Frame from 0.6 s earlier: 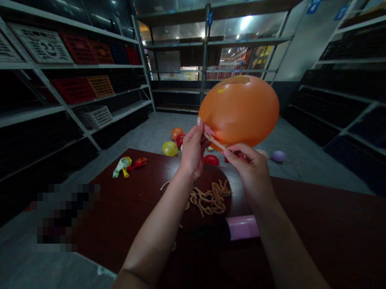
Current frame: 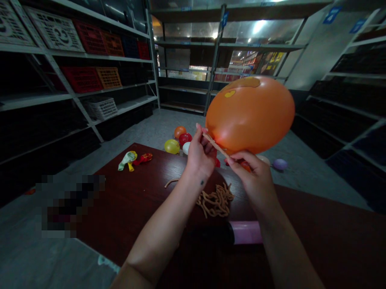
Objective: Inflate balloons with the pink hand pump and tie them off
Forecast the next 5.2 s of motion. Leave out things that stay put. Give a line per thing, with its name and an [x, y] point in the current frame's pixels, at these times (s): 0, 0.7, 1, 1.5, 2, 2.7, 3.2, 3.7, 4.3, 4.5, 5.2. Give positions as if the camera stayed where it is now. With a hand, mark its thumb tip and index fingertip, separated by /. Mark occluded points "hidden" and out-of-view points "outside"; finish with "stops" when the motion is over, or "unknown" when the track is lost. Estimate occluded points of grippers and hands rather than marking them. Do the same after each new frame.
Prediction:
orange printed balloon: [250, 115] [258, 110] [261, 105] [279, 102] [301, 88] [240, 165] hidden hidden hidden hidden hidden
yellow Hello Kitty balloon: [131, 166] [131, 166] [131, 166] [131, 166] [131, 166] [131, 166] [138, 179] [148, 196] [175, 195] [177, 194] [171, 196]
pink hand pump: [241, 233] [241, 233] [241, 233] [241, 233] [241, 233] [241, 233] [238, 230] [230, 228] [245, 260] [246, 280] outside
pale green uninflated balloon: [126, 160] [126, 160] [126, 160] [126, 160] [126, 160] [126, 160] [128, 160] [136, 193] [138, 198] stops
short tan cord piece: [217, 146] [226, 145] [223, 145] [274, 140] [251, 89] hidden hidden hidden hidden hidden hidden
left hand: [199, 121]/[210, 130] [209, 120]/[219, 133] [207, 119]/[214, 132] [269, 135]/[274, 145] [253, 135]/[255, 120] [129, 178]/[131, 168] [136, 169]/[136, 169] [144, 191]/[152, 194] [180, 198]/[182, 196] [183, 200]/[184, 194] [174, 191]/[184, 187]
right hand: [227, 159]/[228, 163] [235, 155]/[235, 158] [234, 156]/[234, 160] [268, 178]/[269, 155] [291, 206]/[276, 186] [226, 223]/[215, 207] [248, 241]/[235, 216] [234, 233]/[232, 214] [238, 256]/[238, 234] [242, 261]/[236, 257] [231, 285]/[223, 281]

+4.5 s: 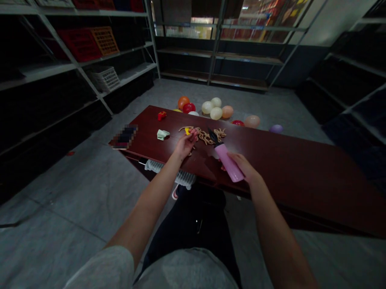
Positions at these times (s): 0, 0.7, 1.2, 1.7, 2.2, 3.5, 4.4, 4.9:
yellow Hello Kitty balloon: [188, 130] [185, 130] [188, 132] [191, 132] [194, 133] [173, 127] [171, 103] [186, 115]
pink hand pump: [226, 159] [219, 164] [219, 164] [221, 164] [221, 163] [214, 158] [227, 145] [223, 144]
left hand: [192, 135]/[193, 131] [187, 128]/[192, 125] [195, 131]/[199, 131] [198, 133]/[201, 134] [201, 136]/[206, 135] [184, 120]/[189, 126] [185, 99]/[191, 114] [201, 116]/[204, 126]
right hand: [225, 153]/[223, 157] [218, 158]/[215, 163] [219, 158]/[216, 163] [220, 157]/[217, 163] [220, 157]/[217, 163] [213, 166]/[214, 153] [228, 149]/[232, 143] [226, 150]/[230, 143]

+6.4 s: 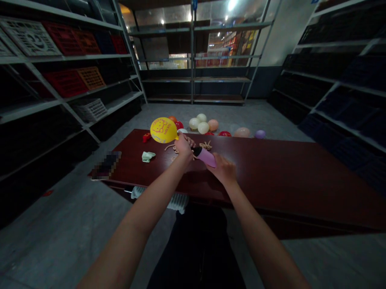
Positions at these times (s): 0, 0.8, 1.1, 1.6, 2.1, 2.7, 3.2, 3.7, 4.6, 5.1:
yellow Hello Kitty balloon: [163, 130] [133, 111] [154, 113] [158, 141] [119, 123] [163, 116] [151, 135] [109, 128] [153, 131] [108, 128]
left hand: [180, 131]/[185, 139] [152, 107]/[162, 121] [171, 112]/[179, 125] [177, 137]/[181, 144] [145, 120]/[150, 131] [183, 117]/[190, 131] [173, 132]/[177, 141] [140, 122]/[146, 133] [178, 130]/[182, 141] [145, 128]/[145, 136]

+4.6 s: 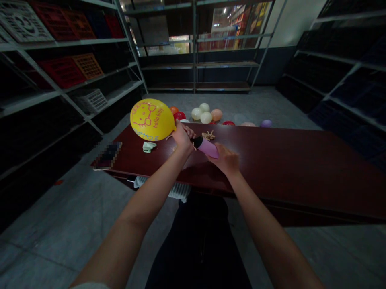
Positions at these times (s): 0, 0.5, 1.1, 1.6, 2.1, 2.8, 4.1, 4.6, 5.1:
yellow Hello Kitty balloon: [153, 120] [104, 116] [136, 92] [164, 99] [120, 108] [149, 105] [123, 109] [129, 119] [134, 128]
left hand: [178, 118]/[183, 130] [144, 116]/[144, 125] [164, 101]/[168, 113] [188, 112]/[193, 123] [153, 111]/[157, 123] [175, 107]/[180, 117] [155, 109]/[160, 118] unknown

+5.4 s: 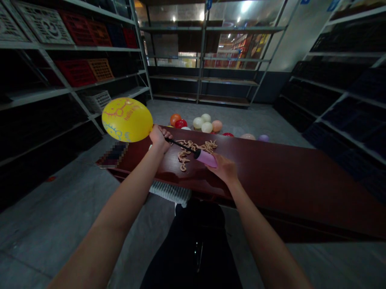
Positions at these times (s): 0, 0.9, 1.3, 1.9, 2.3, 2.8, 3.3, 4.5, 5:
yellow Hello Kitty balloon: [127, 120] [167, 121] [137, 125] [133, 106] [171, 109] [151, 124] [132, 131] [122, 135] [128, 142]
pink hand pump: [206, 158] [214, 154] [207, 159] [214, 156] [216, 153] [212, 159] [231, 164] [216, 164] [231, 160]
left hand: [161, 124]/[160, 131] [192, 125]/[196, 137] [168, 128]/[170, 138] [166, 111]/[170, 122] [195, 118]/[198, 130] [179, 127]/[180, 136] [167, 126]/[168, 137] [160, 130]/[159, 139] [165, 132]/[166, 141]
right hand: [207, 163]/[211, 155] [214, 159]/[219, 153] [207, 164]/[211, 156] [213, 160]/[218, 153] [215, 157]/[221, 153] [212, 164]/[217, 157] [232, 171]/[235, 160] [219, 171]/[222, 159] [236, 167]/[238, 157]

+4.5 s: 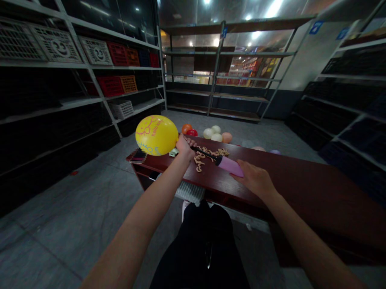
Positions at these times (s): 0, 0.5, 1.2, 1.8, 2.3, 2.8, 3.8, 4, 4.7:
yellow Hello Kitty balloon: [157, 135] [161, 140] [168, 142] [164, 134] [166, 139] [163, 132] [162, 137] [167, 154] [161, 138]
pink hand pump: [230, 166] [243, 164] [226, 161] [254, 170] [236, 163] [219, 159] [247, 170] [239, 161] [223, 167]
left hand: [185, 133]/[184, 141] [188, 135]/[189, 142] [199, 136]/[200, 144] [195, 132]/[194, 140] [196, 136]/[197, 144] [193, 135]/[195, 144] [192, 140]/[192, 148] [195, 142]/[199, 150] [191, 142]/[191, 148]
right hand: [233, 172]/[235, 163] [248, 171]/[250, 162] [231, 168]/[233, 158] [257, 175]/[258, 166] [239, 170]/[242, 162] [223, 167]/[225, 153] [251, 173]/[252, 165] [243, 165]/[245, 157] [226, 173]/[229, 165]

